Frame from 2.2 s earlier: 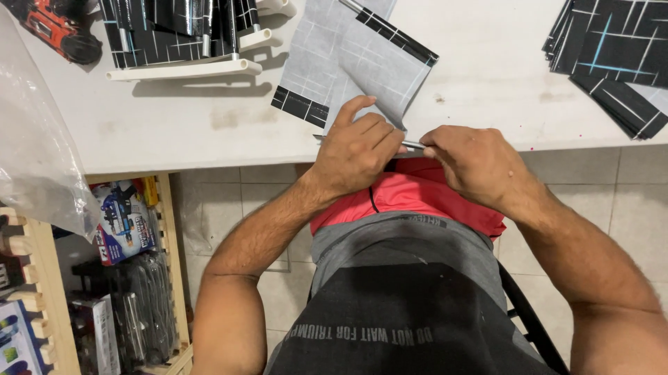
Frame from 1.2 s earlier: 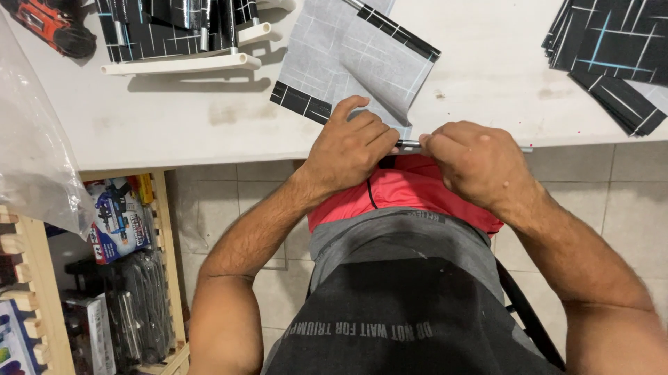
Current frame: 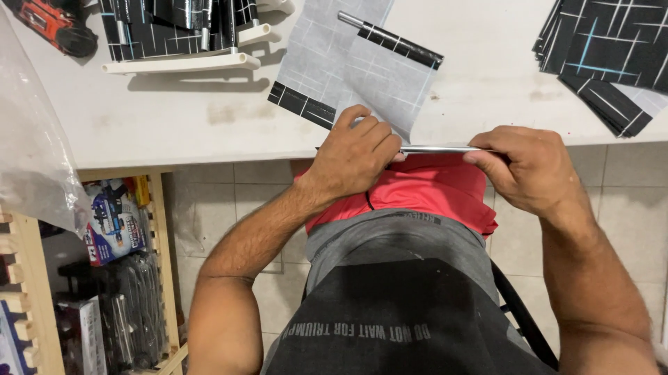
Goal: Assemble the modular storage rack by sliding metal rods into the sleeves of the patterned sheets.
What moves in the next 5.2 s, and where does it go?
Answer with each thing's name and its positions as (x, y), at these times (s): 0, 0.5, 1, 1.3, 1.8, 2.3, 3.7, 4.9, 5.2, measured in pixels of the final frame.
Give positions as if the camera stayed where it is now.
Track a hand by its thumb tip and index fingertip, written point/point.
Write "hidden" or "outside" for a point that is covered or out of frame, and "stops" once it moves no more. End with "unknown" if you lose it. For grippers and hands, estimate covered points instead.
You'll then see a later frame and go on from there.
black patterned sheet with grey backing: (386, 92) (391, 89) (383, 72) outside outside hidden hidden hidden hidden
black patterned sheet with grey backing: (616, 40) (616, 40) (616, 40) (616, 40) (616, 40) (616, 40) (421, 55) outside outside
silver metal rod: (449, 150) (386, 150) (382, 49) hidden hidden hidden hidden hidden hidden
left hand: (408, 148)/(386, 150) (429, 157)/(421, 154) (384, 56)/(362, 31) outside outside (262, 117)/(259, 105) (402, 45)/(426, 21) outside outside
right hand: (466, 155)/(469, 153) (426, 163)/(422, 136) (437, 132)/(467, 85) (428, 128)/(453, 89) (429, 126)/(447, 94) (429, 123)/(442, 96) outside outside outside

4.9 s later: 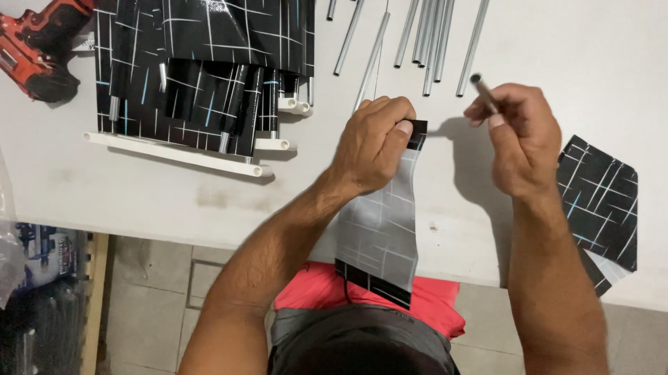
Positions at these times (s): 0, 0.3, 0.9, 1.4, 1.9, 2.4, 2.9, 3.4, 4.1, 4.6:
black patterned sheet with grey backing: (380, 214) (363, 204) (360, 210) (359, 210) (361, 216) (360, 211) (359, 198) (365, 203) stops
silver metal rod: (493, 104) (465, 133) (460, 133) (461, 131) (464, 130) (464, 129) (478, 120) (477, 128) (472, 133) (472, 132)
left hand: (404, 123)/(406, 135) (398, 121)/(406, 137) (400, 122)/(406, 135) (402, 122)/(404, 135) (402, 122)/(403, 133) (401, 118)/(400, 133) (413, 118)/(410, 127) (408, 131)/(416, 137) (406, 143)/(415, 143) (407, 141)/(415, 143)
right hand: (496, 112)/(487, 97) (471, 131)/(459, 130) (462, 129)/(459, 135) (465, 128)/(462, 135) (465, 128)/(464, 134) (468, 125)/(467, 134) (469, 121)/(485, 114) (471, 127)/(477, 128) (461, 133)/(465, 136) (463, 133)/(467, 136)

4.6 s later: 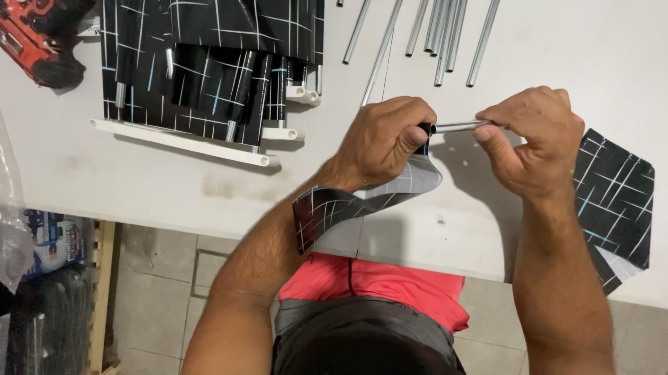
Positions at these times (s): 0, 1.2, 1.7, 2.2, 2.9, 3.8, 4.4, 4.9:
black patterned sheet with grey backing: (376, 194) (376, 195) (375, 192) (377, 189) (378, 188) (396, 214) (379, 207) (384, 207)
silver metal rod: (484, 124) (489, 122) (487, 127) (480, 121) (385, 126) (387, 152) (376, 152) (388, 156)
silver metal rod: hidden hidden hidden hidden hidden (562, 97) (613, 219) (468, 284)
left hand: (419, 132)/(426, 135) (416, 127)/(425, 131) (439, 132)/(426, 126) (436, 123)/(422, 125) (440, 138)/(434, 133) (397, 271)/(409, 244) (398, 282)/(421, 254) (370, 262)/(402, 244)
right hand: (475, 125)/(479, 128) (477, 124)/(493, 115) (476, 122)/(497, 129) (538, 98)/(518, 81) (464, 104)/(469, 73) (571, 97)/(553, 111) (573, 248)/(576, 214) (473, 290)/(467, 273)

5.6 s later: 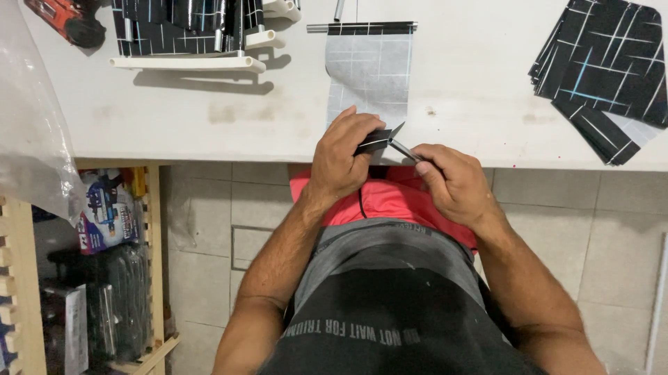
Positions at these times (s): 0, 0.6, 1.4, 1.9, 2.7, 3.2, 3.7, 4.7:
left hand: (368, 142)/(385, 124) (371, 140)/(385, 125) (373, 139)/(384, 126) (373, 138)/(386, 126) (380, 144)/(391, 133) (385, 146)/(391, 133) (388, 146)/(393, 133) (390, 150)/(394, 136)

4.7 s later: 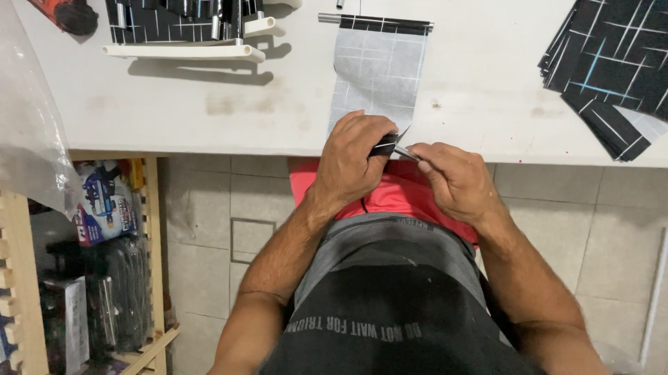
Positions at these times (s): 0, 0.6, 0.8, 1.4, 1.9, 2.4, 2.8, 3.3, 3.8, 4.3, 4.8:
black patterned sheet with grey backing: (378, 83) (380, 80) (381, 83) (377, 90) (378, 91) (377, 95) (376, 96) (375, 94) (374, 92) (362, 99) (357, 100)
silver metal rod: (376, 23) (378, 24) (386, 35) (382, 38) (381, 41) (380, 47) (380, 48) (377, 49) stops
silver metal rod: (424, 161) (420, 141) (415, 138) (415, 147) (415, 147) (422, 135) (410, 137) (409, 140) (410, 139) (424, 157) (434, 163)
left hand: (393, 144)/(398, 130) (377, 141)/(390, 128) (357, 130)/(366, 126) (390, 154)/(381, 112) (382, 148)/(375, 116) (374, 163)/(373, 120) (370, 167)/(370, 131) (369, 167)/(370, 131) (369, 160)/(372, 132) (371, 144)/(374, 147) (382, 151)/(374, 161)
right hand: (420, 159)/(407, 151) (395, 137)/(395, 129) (398, 134)/(397, 134) (388, 139)/(383, 141) (386, 138)/(386, 139) (410, 135)/(405, 134) (395, 139)/(389, 136) (393, 141)/(385, 138) (395, 139)/(393, 134) (415, 159)/(407, 149) (440, 168)/(443, 172)

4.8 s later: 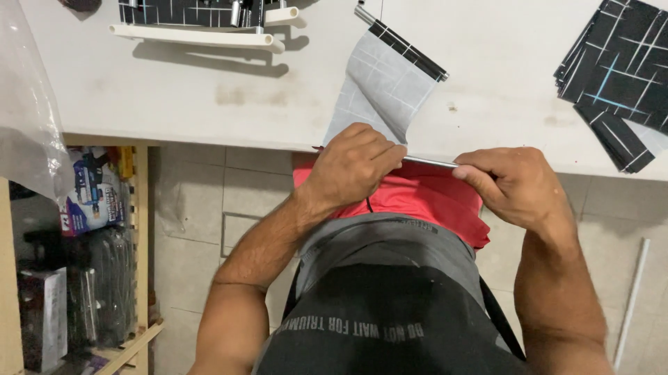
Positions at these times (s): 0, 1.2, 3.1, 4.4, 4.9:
black patterned sheet with grey backing: (380, 96) (391, 104) hidden outside outside
silver metal rod: hidden hidden hidden (412, 15) (397, 20)
black patterned sheet with grey backing: (626, 65) (626, 65) (626, 65) (626, 65) (630, 49)
left hand: (402, 150)/(393, 159) (405, 161)/(382, 168) unknown
right hand: (457, 169)/(458, 174) (464, 175)/(466, 170) (416, 112)/(422, 88) (528, 93)/(561, 65) (546, 103)/(593, 73)

